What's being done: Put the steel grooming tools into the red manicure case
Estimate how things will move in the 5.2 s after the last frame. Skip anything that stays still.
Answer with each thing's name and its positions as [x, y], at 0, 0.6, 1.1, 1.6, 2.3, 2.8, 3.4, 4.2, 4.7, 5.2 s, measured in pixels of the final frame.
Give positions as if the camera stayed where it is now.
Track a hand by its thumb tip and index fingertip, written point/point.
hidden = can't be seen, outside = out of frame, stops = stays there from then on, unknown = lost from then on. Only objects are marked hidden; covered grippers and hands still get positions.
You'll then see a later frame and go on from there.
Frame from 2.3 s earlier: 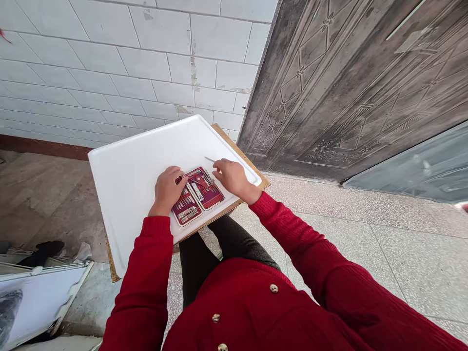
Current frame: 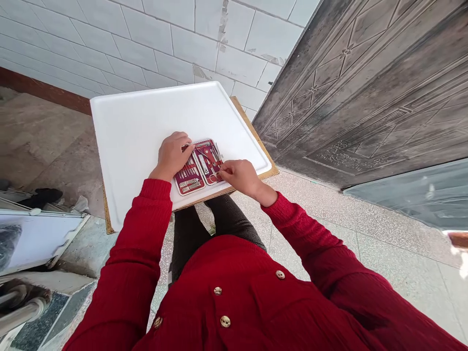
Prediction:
left hand: [192, 146]/[193, 147] [204, 225]/[210, 224] [194, 221]/[188, 212] [197, 219]/[187, 209] [197, 214]/[187, 205] unknown
right hand: [221, 172]/[221, 177] [228, 179]/[223, 182] [230, 182]/[227, 186] [229, 183]/[228, 187] [230, 185]/[228, 190] [230, 185]/[227, 190] [235, 184]/[232, 187] [242, 176]/[237, 179] [243, 177]/[239, 181] [232, 169]/[229, 169]

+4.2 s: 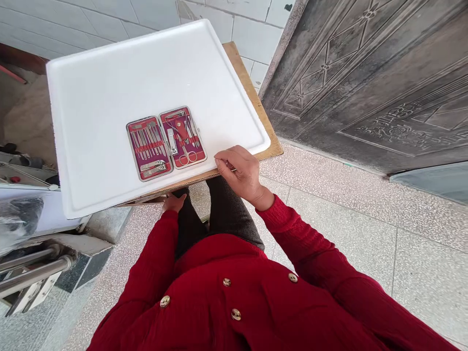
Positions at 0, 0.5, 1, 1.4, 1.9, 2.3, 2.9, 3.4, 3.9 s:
left hand: [185, 195]/[168, 193] [185, 195]/[171, 195] [180, 201]/[171, 195] [160, 224]/[173, 216] [128, 129]/[134, 138] [127, 121]/[134, 130] [132, 158]/[144, 158] [131, 205]/[137, 194] [137, 204]/[144, 193]
right hand: [217, 159]/[212, 163] [217, 161]/[213, 166] [206, 150]/[204, 149] [202, 150]/[205, 152] [202, 147]/[204, 152] [200, 139]/[202, 144] [200, 147]/[206, 149] [211, 173]/[209, 171] [204, 144]/[207, 151]

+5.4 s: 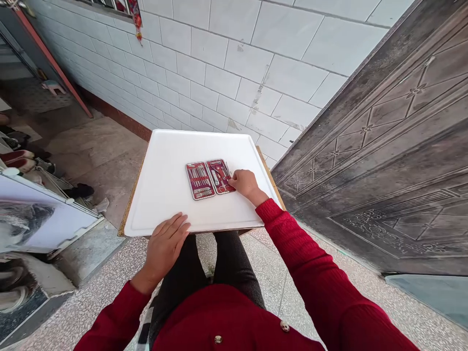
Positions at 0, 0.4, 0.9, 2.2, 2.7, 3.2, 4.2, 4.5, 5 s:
large steel nail clipper: [203, 195] [203, 195] [203, 195] [203, 195] [202, 202] [195, 208] stops
steel nail clipper: [202, 190] [202, 190] [202, 190] [202, 190] [202, 190] [200, 196] [183, 203] stops
left hand: [185, 232]/[191, 226] [184, 179]/[187, 179] [188, 167]/[189, 168] [189, 168]/[192, 170] [189, 168]/[192, 170] [189, 167]/[191, 171] [187, 165]/[191, 168] [186, 167]/[191, 170] [183, 168]/[191, 169]
right hand: [232, 181]/[233, 184] [232, 182]/[232, 184] [233, 183]/[232, 185] [207, 189]/[209, 193] [209, 201]/[210, 204] [203, 196]/[206, 198] [188, 204]/[191, 205] [194, 189]/[197, 193] [197, 170]/[200, 173]

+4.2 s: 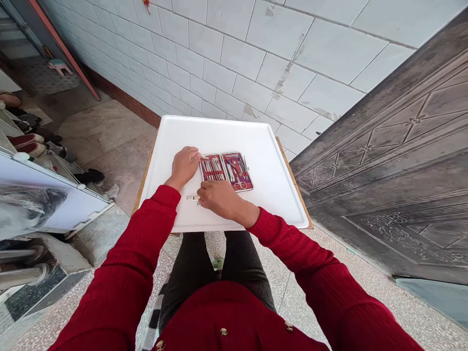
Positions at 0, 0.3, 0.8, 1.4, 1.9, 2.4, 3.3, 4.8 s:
slim steel grooming tool: hidden hidden hidden hidden [204, 166] [207, 164] [207, 149] [200, 147]
right hand: [200, 200]/[203, 201] [207, 183]/[209, 187] [210, 162]/[213, 165] [207, 162]/[208, 159] [208, 167]/[205, 168] [204, 164]/[207, 163] [207, 145]/[208, 149] [209, 154]/[210, 156]

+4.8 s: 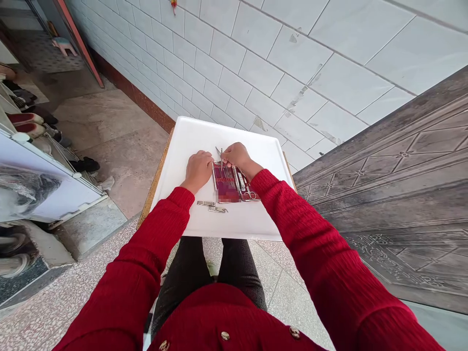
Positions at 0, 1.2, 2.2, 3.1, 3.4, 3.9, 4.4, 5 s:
slim steel grooming tool: hidden hidden hidden hidden hidden hidden [221, 170] [217, 157]
right hand: [222, 160]/[224, 162] [219, 156]/[222, 155] [223, 174]/[220, 174] [225, 176]/[222, 179] [225, 177]/[222, 179] [227, 177]/[222, 174] [221, 172]/[221, 174] [219, 158]/[221, 159]

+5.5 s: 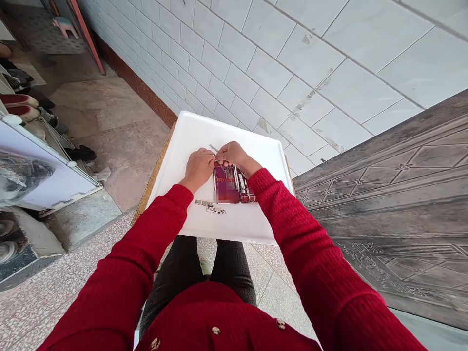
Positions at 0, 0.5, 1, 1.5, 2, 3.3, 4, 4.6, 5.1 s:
slim steel grooming tool: hidden hidden hidden [219, 169] [217, 156] stops
slim steel grooming tool: hidden hidden hidden hidden hidden [228, 175] [230, 174] [228, 170] [223, 151]
right hand: [218, 159]/[219, 161] [219, 151]/[216, 152] [221, 173]/[221, 177] [221, 174]/[217, 174] [219, 158]/[219, 159] [229, 179]/[230, 180] [227, 177]/[230, 178] [225, 172]/[228, 172] [225, 153]/[225, 156]

